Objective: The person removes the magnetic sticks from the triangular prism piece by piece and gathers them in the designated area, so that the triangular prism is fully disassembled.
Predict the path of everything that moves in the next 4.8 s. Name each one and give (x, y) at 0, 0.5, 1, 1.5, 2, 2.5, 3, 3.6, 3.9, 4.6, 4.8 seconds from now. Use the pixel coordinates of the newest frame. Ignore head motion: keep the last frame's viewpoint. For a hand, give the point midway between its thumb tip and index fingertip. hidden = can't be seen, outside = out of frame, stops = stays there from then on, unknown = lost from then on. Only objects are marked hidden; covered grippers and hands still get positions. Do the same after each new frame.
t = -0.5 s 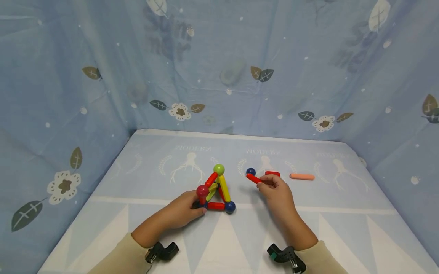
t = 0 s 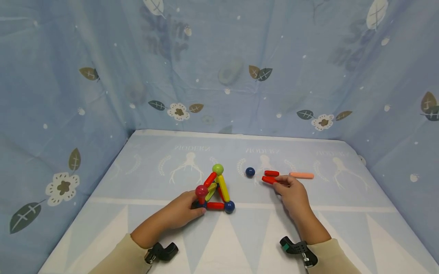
long yellow magnetic stick: (224, 188) (224, 188) (224, 188) (224, 188) (224, 188) (224, 188) (224, 188) (227, 187) (230, 183) (235, 178) (235, 177)
right hand: (273, 182) (276, 182) (277, 181) (279, 181) (255, 185) (232, 193) (221, 196) (226, 193) (230, 187) (239, 180) (239, 180)

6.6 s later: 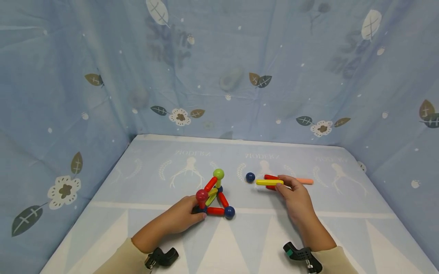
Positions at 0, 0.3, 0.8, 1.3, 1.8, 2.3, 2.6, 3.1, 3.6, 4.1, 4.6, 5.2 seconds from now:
long yellow magnetic stick: (270, 182) (282, 183) (298, 185) (303, 185) stops
dark blue magnetic ball: (230, 212) (230, 212) (230, 212) (230, 212) (230, 212) (230, 212) (230, 212) (230, 212) (230, 213) (231, 209) (236, 196) (237, 199)
short red magnetic stick: (215, 212) (215, 212) (215, 212) (215, 212) (215, 212) (215, 212) (215, 212) (215, 212) (215, 212) (217, 211) (225, 205) (224, 206)
left hand: (205, 213) (205, 212) (205, 213) (206, 212) (206, 211) (206, 211) (205, 213) (205, 212) (206, 213) (206, 210) (200, 188) (193, 198)
right hand: (275, 180) (289, 180) (306, 182) (314, 184) (315, 184) (317, 185) (293, 182) (250, 195) (229, 204) (225, 207) (230, 195) (228, 200)

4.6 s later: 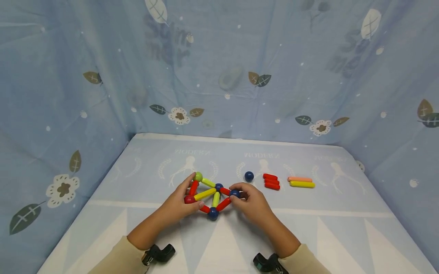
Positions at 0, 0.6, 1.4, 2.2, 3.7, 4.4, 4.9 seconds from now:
dark blue magnetic ball: (235, 195) (235, 198) (237, 200) (244, 187) (241, 177) stops
dark blue magnetic ball: (249, 177) (249, 177) (249, 177) (249, 177) (249, 176) (258, 172) (258, 172)
left hand: (198, 187) (192, 197) (192, 197) unknown
right hand: (228, 194) (226, 199) (228, 202) (236, 187) (236, 176) (241, 167) (220, 199)

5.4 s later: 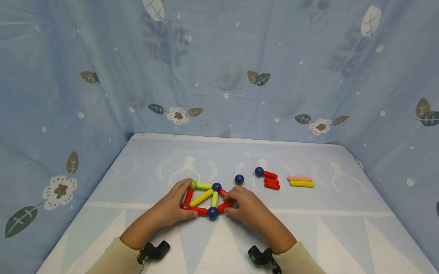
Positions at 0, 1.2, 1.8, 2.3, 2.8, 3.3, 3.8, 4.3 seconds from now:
short red magnetic stick: (225, 205) (226, 209) (228, 210) (241, 200) (262, 193) (272, 191) stops
right hand: (222, 209) (222, 212) (224, 212) (237, 202) (260, 193) (272, 191) (275, 191) (276, 191)

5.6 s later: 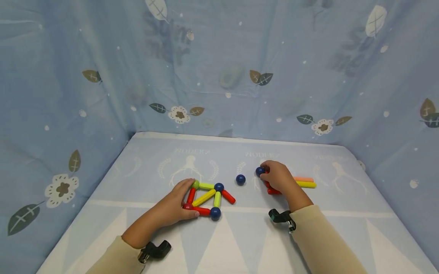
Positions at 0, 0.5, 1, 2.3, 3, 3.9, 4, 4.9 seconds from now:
dark blue magnetic ball: (261, 171) (260, 171) (257, 172) (253, 174) (250, 180) (246, 179) stops
right hand: (259, 171) (258, 170) (256, 171) (250, 175) (248, 180) (241, 183) (237, 188) (228, 199)

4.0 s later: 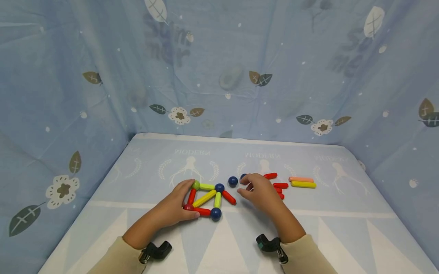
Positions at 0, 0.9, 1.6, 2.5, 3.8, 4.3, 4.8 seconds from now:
short red magnetic stick: (229, 197) (232, 197) (233, 195) (236, 199) (269, 206) (279, 203) (279, 201)
right hand: (237, 188) (228, 199) (230, 196) (234, 197) (268, 205) (278, 204) (281, 201)

